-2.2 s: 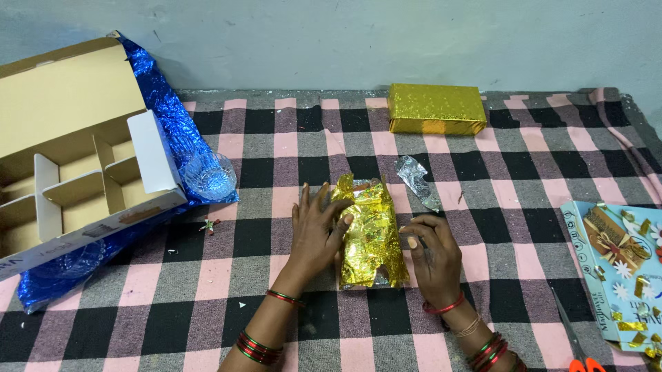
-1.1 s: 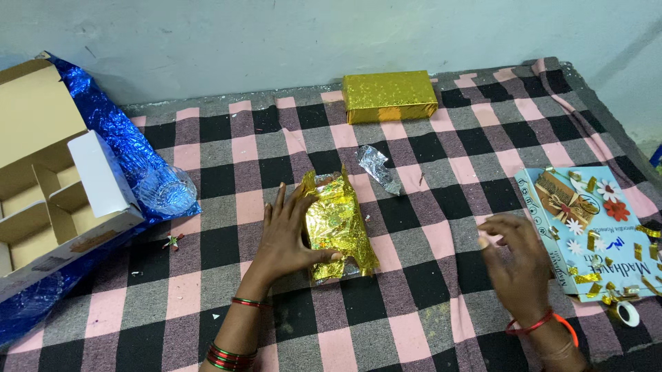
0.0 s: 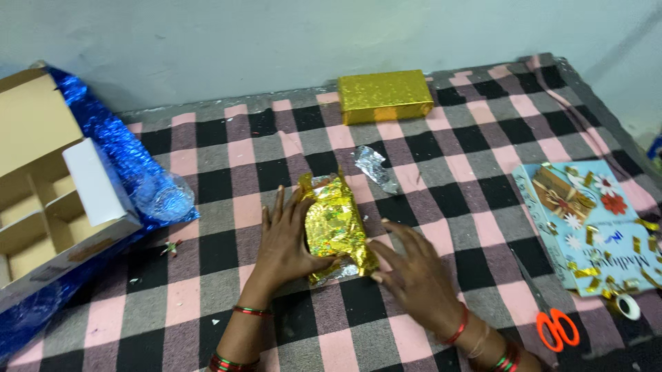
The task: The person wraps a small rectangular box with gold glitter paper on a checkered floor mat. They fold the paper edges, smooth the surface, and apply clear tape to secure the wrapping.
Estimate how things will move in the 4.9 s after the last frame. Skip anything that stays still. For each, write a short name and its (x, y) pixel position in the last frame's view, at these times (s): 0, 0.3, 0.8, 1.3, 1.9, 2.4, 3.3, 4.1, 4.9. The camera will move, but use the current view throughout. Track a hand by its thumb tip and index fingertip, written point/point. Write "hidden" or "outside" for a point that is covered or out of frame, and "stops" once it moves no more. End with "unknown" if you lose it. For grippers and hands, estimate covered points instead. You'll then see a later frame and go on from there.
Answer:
small strip of tape: hidden hidden hidden (598, 253) (593, 252) (545, 211) (318, 202) stops
right hand: (373, 278)/(371, 241) (510, 225)/(517, 200) (599, 235)/(598, 224) (602, 255)/(606, 256) (602, 259)/(606, 258) (550, 216)/(557, 211) (329, 209)/(324, 200) (334, 208)/(325, 206) (342, 208)/(320, 202)

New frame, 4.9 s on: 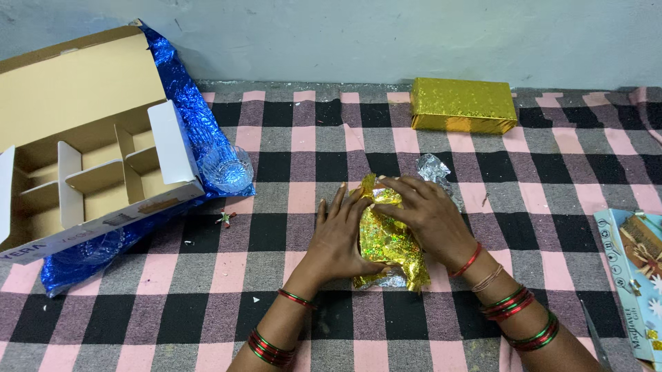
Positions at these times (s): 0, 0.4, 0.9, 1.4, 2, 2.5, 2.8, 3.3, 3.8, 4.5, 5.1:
left hand: (386, 273)/(365, 196) (385, 274)/(366, 198) (386, 273)/(366, 198) (384, 276)/(364, 199) (388, 281)/(365, 200) (387, 278)/(366, 200) (388, 278)/(366, 201) (388, 279)/(366, 201) (388, 281)/(366, 200) (355, 212)/(369, 204) (345, 194)/(354, 193)
right hand: (397, 215)/(375, 206) (407, 215)/(382, 205) (444, 209)/(435, 197) (414, 205)/(407, 199) (413, 201)/(406, 201) (428, 181)/(414, 175) (413, 194)/(408, 181) (421, 173)/(414, 168) (413, 205)/(405, 201) (413, 196)/(402, 203) (410, 202)/(408, 201)

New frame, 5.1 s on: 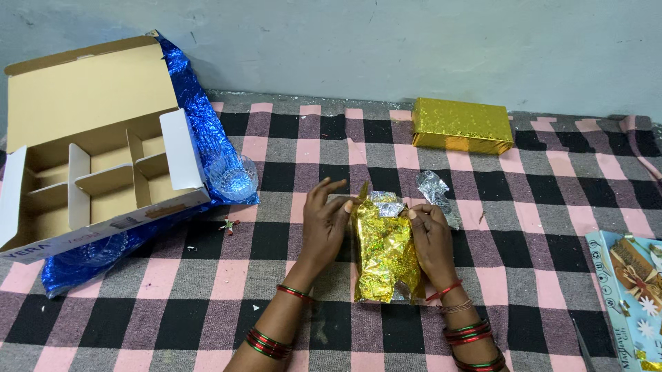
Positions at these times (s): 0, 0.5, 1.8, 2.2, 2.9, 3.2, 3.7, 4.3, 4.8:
left hand: (351, 204)/(358, 202) (357, 209)/(359, 210) (360, 187)/(360, 191) (362, 185)/(359, 191) (369, 195)/(369, 177) (365, 201)/(370, 171) (337, 164)/(334, 158) (366, 212)/(346, 216) (368, 211)/(349, 206)

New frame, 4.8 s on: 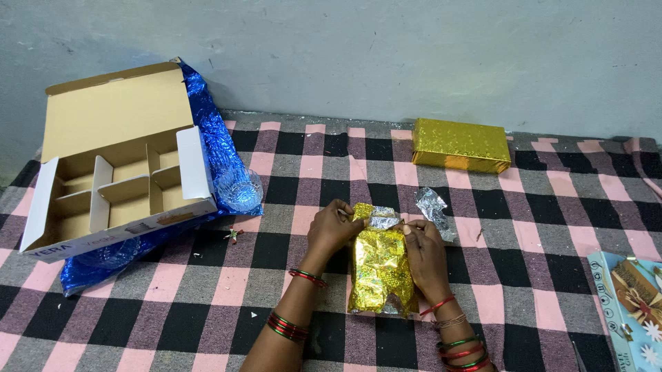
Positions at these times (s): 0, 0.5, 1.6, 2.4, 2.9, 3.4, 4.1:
left hand: (367, 223)/(349, 218) (357, 209)/(347, 219) (371, 223)/(360, 231) (368, 246)/(366, 234) (372, 246)/(370, 234) (374, 241)/(350, 206) (372, 243)/(356, 235)

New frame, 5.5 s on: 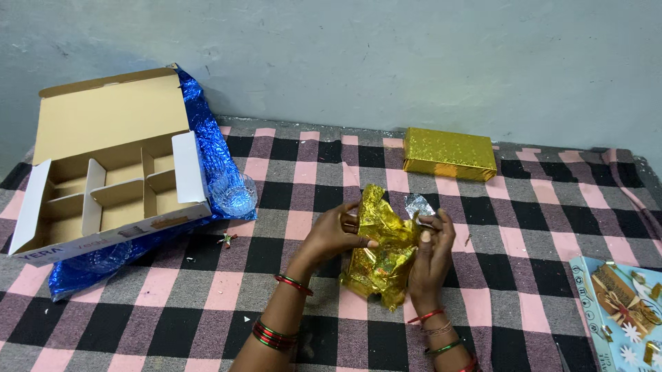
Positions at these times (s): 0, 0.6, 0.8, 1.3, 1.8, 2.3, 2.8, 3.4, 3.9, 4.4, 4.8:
left hand: (373, 249)/(355, 202) (371, 258)/(366, 194) (373, 257)/(367, 191) (387, 250)/(365, 188) (396, 243)/(363, 193) (356, 234)/(348, 200) (369, 232)/(367, 213) (370, 228)/(367, 221) (379, 229)/(372, 217) (388, 238)/(375, 215) (385, 239)/(375, 226)
right hand: (427, 233)/(438, 210) (438, 236)/(453, 210) (436, 234)/(448, 204) (404, 239)/(423, 204) (406, 236)/(417, 210) (407, 237)/(416, 214) (406, 236)/(416, 213) (407, 237)/(405, 225) (405, 238)/(412, 216) (403, 239)/(410, 216) (410, 241)/(415, 214)

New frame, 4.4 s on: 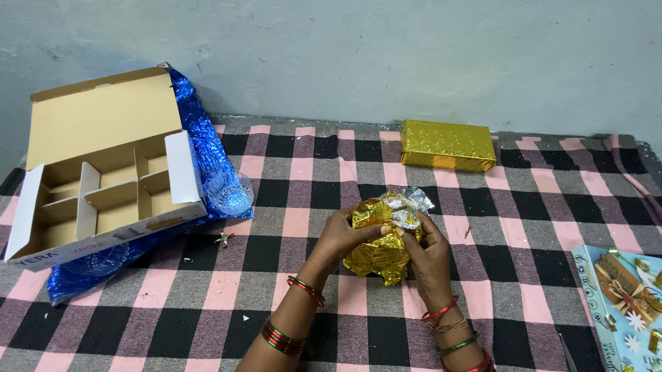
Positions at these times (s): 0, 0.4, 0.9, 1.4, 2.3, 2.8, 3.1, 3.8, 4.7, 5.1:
silver foil wrapping scrap: (419, 198) (419, 198) (419, 198) (419, 198) (419, 198) (419, 198) (419, 198) (375, 192) (330, 215) (330, 215)
right hand: (403, 234)/(410, 210) (410, 235)/(414, 207) (401, 235)/(408, 208) (397, 234)/(406, 207) (408, 239)/(409, 211) (411, 241)/(416, 222) (410, 243)/(414, 224) (396, 239)/(414, 204) (396, 238)/(413, 203) (408, 244)/(412, 213)

